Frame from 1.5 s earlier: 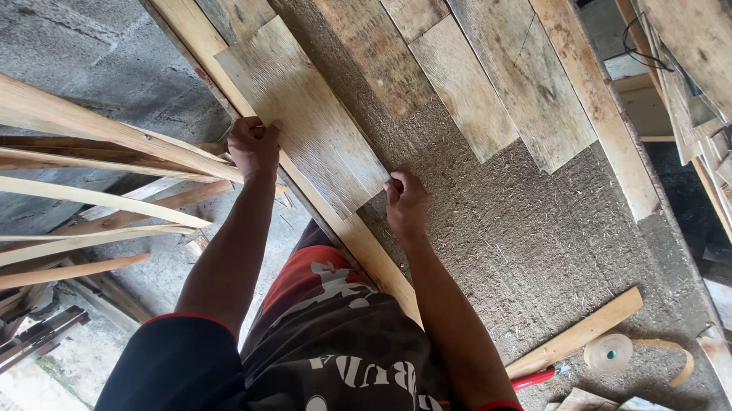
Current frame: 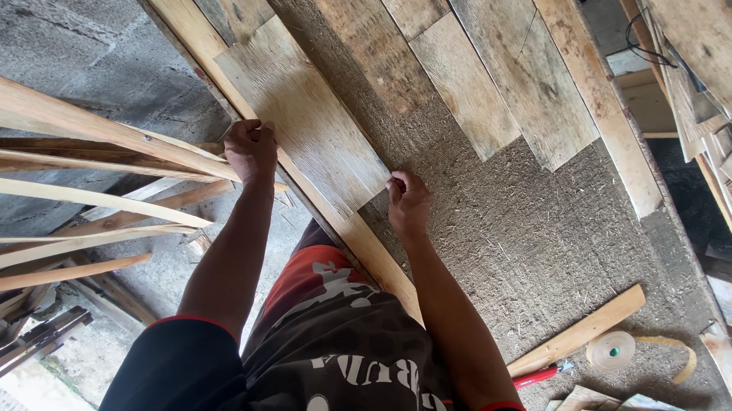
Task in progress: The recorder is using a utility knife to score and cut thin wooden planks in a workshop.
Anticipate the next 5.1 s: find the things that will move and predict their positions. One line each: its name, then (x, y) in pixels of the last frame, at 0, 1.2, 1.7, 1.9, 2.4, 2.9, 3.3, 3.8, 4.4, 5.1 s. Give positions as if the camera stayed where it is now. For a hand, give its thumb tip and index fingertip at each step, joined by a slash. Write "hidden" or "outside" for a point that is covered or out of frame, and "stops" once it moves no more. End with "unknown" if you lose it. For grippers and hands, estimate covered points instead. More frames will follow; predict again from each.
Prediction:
thin pale wooden plank: (303, 116) (304, 119) (305, 118) (307, 118) (319, 121) (304, 124) (304, 131) (312, 134) (312, 132) (314, 125)
red utility knife: (538, 376) (538, 376) (538, 376) (538, 376) (538, 376) (528, 392) (568, 368) (416, 156) (319, 56) (317, 56)
left hand: (270, 122)/(262, 123) (343, 126)/(303, 58) (348, 129)/(304, 54) (346, 128)/(305, 54) (352, 126)/(316, 49) (347, 127)/(305, 49) (336, 125)/(297, 59) (327, 118)/(300, 71) (330, 120)/(301, 63) (335, 116)/(301, 53)
right hand: (391, 180)/(392, 175) (391, 184)/(392, 181) (391, 188)/(394, 181) (435, 228)/(440, 218) (568, 403)/(578, 409) (540, 381)/(542, 396) (585, 366)/(582, 363) (413, 165)/(413, 139) (321, 66)/(309, 36) (319, 59)/(308, 35)

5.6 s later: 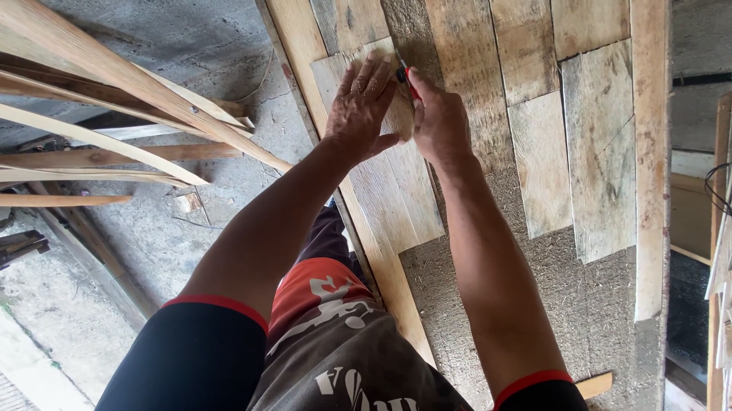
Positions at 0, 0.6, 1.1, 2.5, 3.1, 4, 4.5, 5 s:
red utility knife: (411, 86) (413, 93) (416, 105) (417, 134) (418, 142) (428, 176) (428, 175) (427, 182)
right hand: (418, 97)/(413, 65) (420, 108)/(415, 77) (424, 117)/(419, 90) (427, 150)/(421, 119) (427, 157)/(422, 125) (439, 195)/(434, 165) (440, 192)/(435, 161) (437, 202)/(433, 171)

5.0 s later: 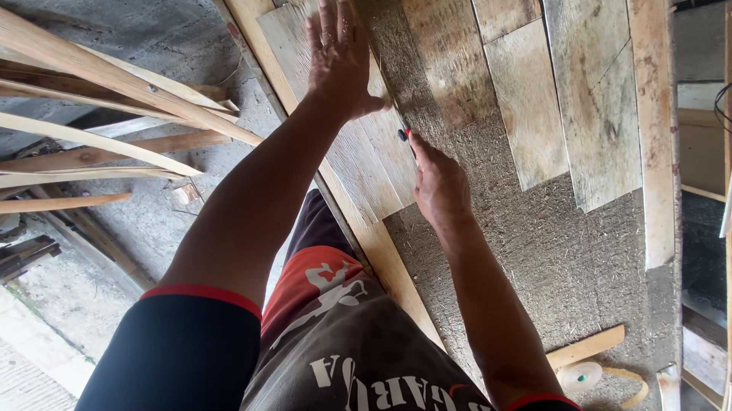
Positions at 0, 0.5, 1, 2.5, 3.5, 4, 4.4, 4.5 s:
red utility knife: (411, 144) (417, 163) (423, 177) (440, 166) (377, 16) (373, 15) (374, 16) (376, 23)
left hand: (387, 111)/(357, 12) (389, 107)/(356, 9) (388, 106)/(354, 6) (390, 106)/(354, 7) (395, 99)/(354, 6) (391, 97)/(354, 5) stops
right hand: (423, 164)/(415, 131) (427, 182)/(422, 153) (430, 197)/(427, 171) (443, 181)/(444, 151) (387, 36)/outside (385, 33)/outside (386, 34)/(378, 0) (387, 38)/(378, 3)

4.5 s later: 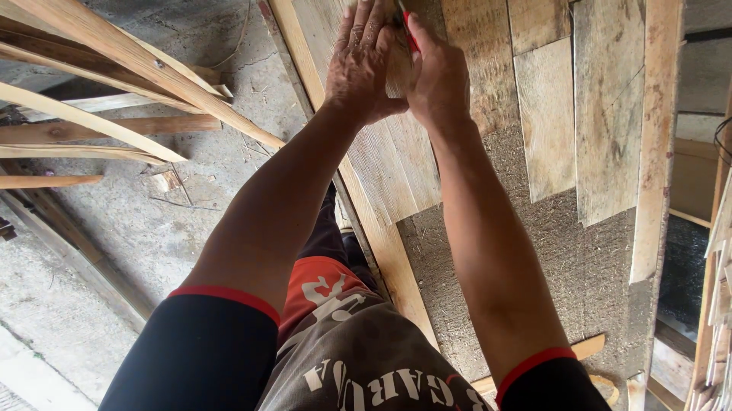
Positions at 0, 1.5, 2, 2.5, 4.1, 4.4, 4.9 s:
thin pale wooden plank: (369, 99) (377, 106) (376, 103) (376, 102) (386, 112) (380, 109) (394, 111)
red utility knife: (409, 32) (449, 143) (429, 106) (436, 134) outside (526, 381) (464, 211)
left hand: (412, 104)/(388, 10) (417, 114)/(399, 12) (420, 112)/(409, 19) (418, 110)/(409, 18) (417, 104)/(405, 6) (413, 86)/outside (351, 23)/outside
right hand: (419, 48)/(415, 12) (455, 157)/(454, 127) (436, 122)/(436, 90) (450, 161)/(442, 122) (483, 409)/(489, 403) (514, 360)/(512, 359) (441, 214)/(445, 214)

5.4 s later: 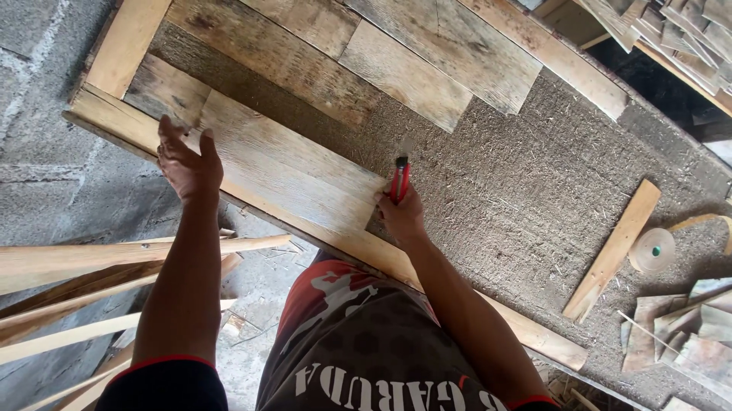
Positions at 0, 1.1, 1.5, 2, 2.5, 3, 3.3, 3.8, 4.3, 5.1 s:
thin pale wooden plank: (286, 162) (545, 181) (491, 210) (394, 223) (383, 212) stops
red utility knife: (399, 182) (571, 280) (564, 270) (499, 241) (485, 229) (487, 228) (486, 228) (482, 221) stops
left hand: (206, 132)/(163, 114) (343, 189)/(322, 163) (350, 195)/(331, 172) (320, 159)/(320, 152) (333, 165)/(325, 151) (338, 175)/(329, 153) (338, 176)/(328, 153) (336, 176)/(326, 152) (336, 173)/(321, 155) (377, 176)/(324, 149)
right hand: (378, 195)/(387, 193) (551, 269)/(560, 270) (546, 268)/(555, 256) (484, 245)/(490, 234) (469, 234)/(478, 222) (470, 235)/(479, 224) (470, 234)/(477, 226) (469, 226)/(474, 227) stops

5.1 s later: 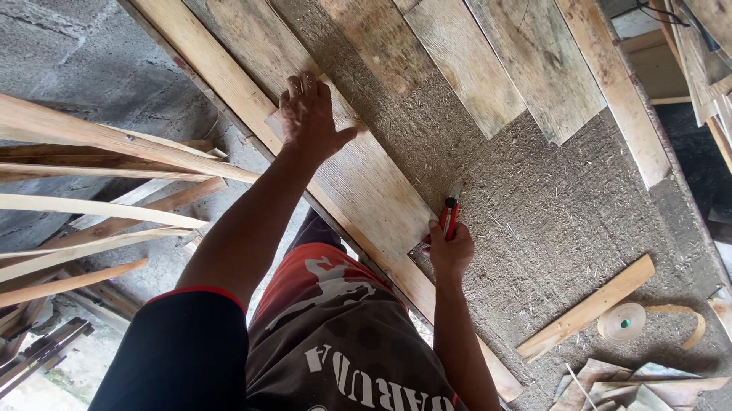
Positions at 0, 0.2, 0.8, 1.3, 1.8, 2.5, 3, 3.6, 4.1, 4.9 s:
red utility knife: (448, 219) (447, 218) (392, 142) (351, 99) (355, 107) (370, 122) (372, 129) (379, 141) (384, 150) (402, 163)
right hand: (433, 222)/(438, 226) (433, 223)/(439, 225) (397, 153)/(393, 127) (363, 112)/(351, 86) (365, 118)/(352, 93) (382, 132)/(369, 110) (387, 141)/(374, 117) (393, 159)/(380, 131) (400, 171)/(389, 141) (412, 173)/(399, 148)

